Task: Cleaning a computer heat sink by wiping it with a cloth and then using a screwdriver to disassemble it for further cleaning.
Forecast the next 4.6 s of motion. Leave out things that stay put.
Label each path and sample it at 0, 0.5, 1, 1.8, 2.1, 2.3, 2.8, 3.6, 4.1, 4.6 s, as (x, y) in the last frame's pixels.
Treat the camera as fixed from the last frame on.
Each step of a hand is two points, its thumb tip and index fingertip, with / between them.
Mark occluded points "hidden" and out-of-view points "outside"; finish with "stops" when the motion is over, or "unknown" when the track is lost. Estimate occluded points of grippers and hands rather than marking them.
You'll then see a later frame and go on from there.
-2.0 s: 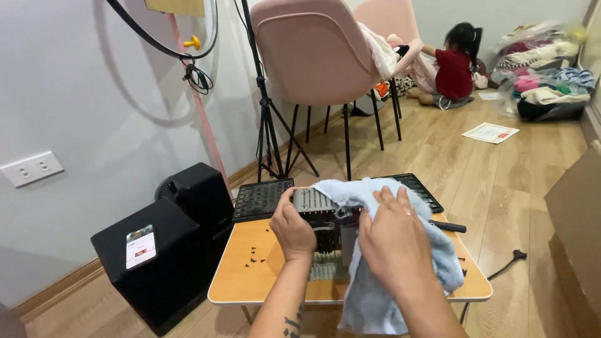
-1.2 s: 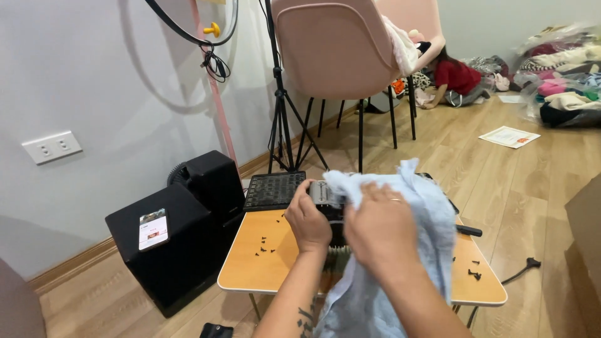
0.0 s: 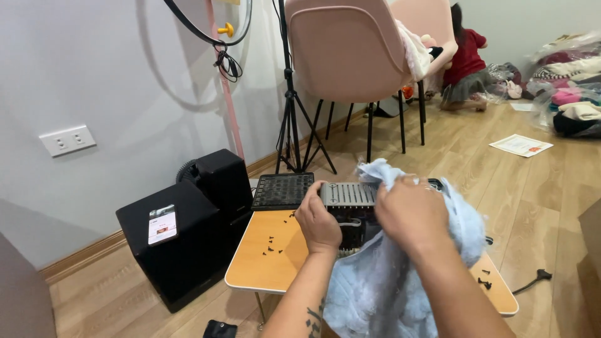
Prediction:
light blue cloth: (394, 263) (385, 257) (391, 264) (378, 256) (395, 222) (392, 261) (416, 230) (381, 263) (403, 227) (394, 216)
open metal chassis with heat sink: (357, 221) (343, 208) (350, 219) (347, 212) (356, 214) (362, 215) (340, 210) (348, 214) hidden hidden
left hand: (313, 196)/(327, 181) (314, 194)/(329, 183) (314, 193)/(330, 185) (310, 194)/(324, 182) (324, 197)/(325, 199) (313, 192)/(328, 180) stops
right hand: (380, 189)/(402, 191) (356, 187)/(379, 184) (366, 187)/(382, 194) (362, 194)/(380, 185) (327, 200)/(331, 184) (394, 197)/(405, 181) (358, 203)/(373, 189) (370, 203)/(389, 192) (330, 208)/(342, 194) (327, 205)/(329, 190)

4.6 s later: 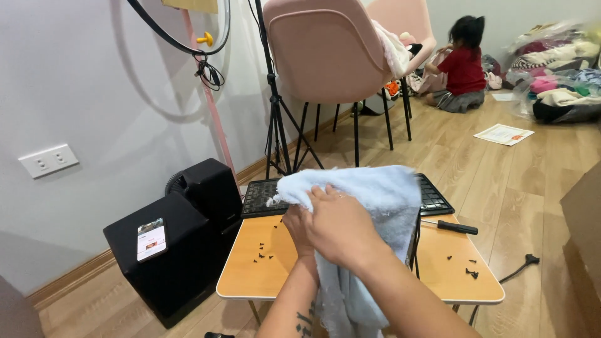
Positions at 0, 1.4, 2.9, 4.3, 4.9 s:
light blue cloth: (376, 216) (355, 256) (399, 244) (350, 251) (373, 248)
open metal chassis with heat sink: hidden (320, 208) (350, 227) (405, 214) (336, 223)
left hand: (301, 204)/(310, 188) (298, 204)/(307, 188) (300, 205)/(314, 190) (288, 200)/(301, 183) (284, 199)/(293, 176)
right hand: (309, 210)/(311, 195) (327, 190)/(342, 184) (435, 162)/(445, 187) (309, 203)/(309, 206) (389, 213)/(383, 196)

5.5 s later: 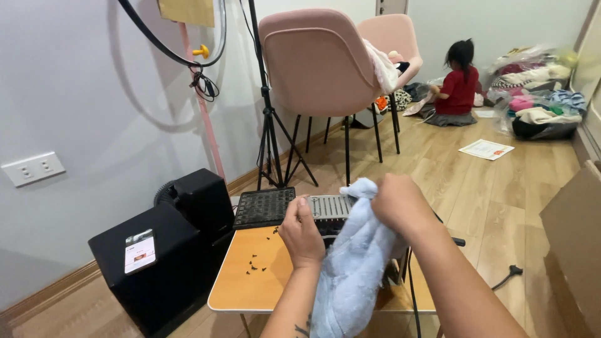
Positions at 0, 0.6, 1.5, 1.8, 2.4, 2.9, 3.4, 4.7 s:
light blue cloth: (355, 258) (393, 289) (363, 265) (350, 268) (478, 270) (397, 269) (405, 248) (354, 271)
open metal chassis with heat sink: (336, 223) (361, 236) (332, 238) (352, 234) (356, 239) (357, 241) (339, 247) (394, 213)
left hand: (301, 202)/(312, 197) (314, 203)/(317, 199) (299, 252)/(309, 237) (292, 250)/(310, 243) (291, 250)/(308, 241) (343, 217)/(307, 188) (324, 197)/(321, 197) (308, 197)/(322, 198)
right hand: (379, 202)/(381, 199) (412, 238)/(407, 243) (363, 224)/(353, 192) (344, 229)/(333, 202) (565, 193)/(549, 198) (402, 219)/(394, 202) (357, 239)/(351, 219) (356, 233)/(348, 213)

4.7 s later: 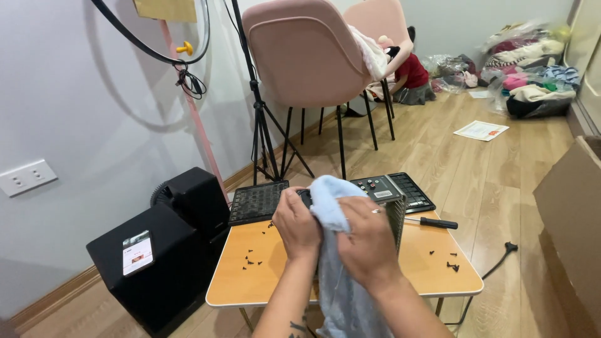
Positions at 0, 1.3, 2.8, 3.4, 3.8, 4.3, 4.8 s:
open metal chassis with heat sink: (376, 202) (327, 223) (325, 221) (396, 210) (398, 212) (401, 205) (396, 209)
right hand: (338, 225)/(329, 206) (331, 202)/(336, 182) (315, 194)/(331, 181) (322, 203)/(335, 186) (321, 196)/(334, 187) (323, 210)/(339, 201) (327, 209)/(342, 201)

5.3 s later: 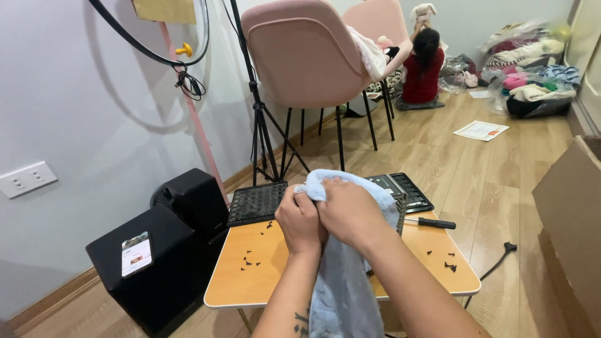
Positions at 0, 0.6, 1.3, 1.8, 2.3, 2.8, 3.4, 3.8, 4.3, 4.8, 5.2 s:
light blue cloth: (343, 263) (350, 271) (376, 257) (380, 252) (370, 257) (367, 260) (364, 256) (366, 257) (345, 271) (340, 260) (373, 257)
open metal chassis with heat sink: (396, 207) (376, 201) (344, 226) (342, 226) (340, 228) (334, 230) (331, 229) (330, 227) (380, 196) (384, 196) (345, 227)
right hand: (317, 200)/(326, 186) (338, 225)/(334, 219) (381, 193)/(381, 196) (369, 184)/(363, 182) (374, 185)/(369, 183) (351, 191)/(349, 186) (350, 189)/(346, 185) (340, 188)/(335, 186) (336, 213)/(337, 208) (323, 207)/(342, 204) (382, 204)/(375, 198)

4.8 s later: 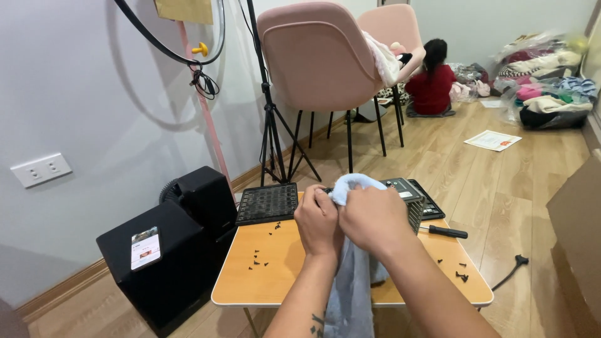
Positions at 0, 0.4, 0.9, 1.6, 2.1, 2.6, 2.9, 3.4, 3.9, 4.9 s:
light blue cloth: (355, 263) (390, 263) (403, 264) (395, 264) (391, 266) (365, 263) (376, 267) (397, 264) (390, 268) (357, 268)
open metal chassis with heat sink: (404, 202) (362, 230) (365, 231) (358, 232) (359, 233) (394, 202) (357, 230) (359, 230) (355, 232) (401, 207)
right hand: (341, 208)/(359, 207) (403, 210)/(395, 203) (409, 204)/(412, 207) (383, 193)/(394, 194) (369, 197)/(377, 200) (353, 223)/(352, 204) (389, 207)/(388, 199) (389, 190)/(399, 199) (375, 195)/(387, 199) (346, 209)/(351, 207)

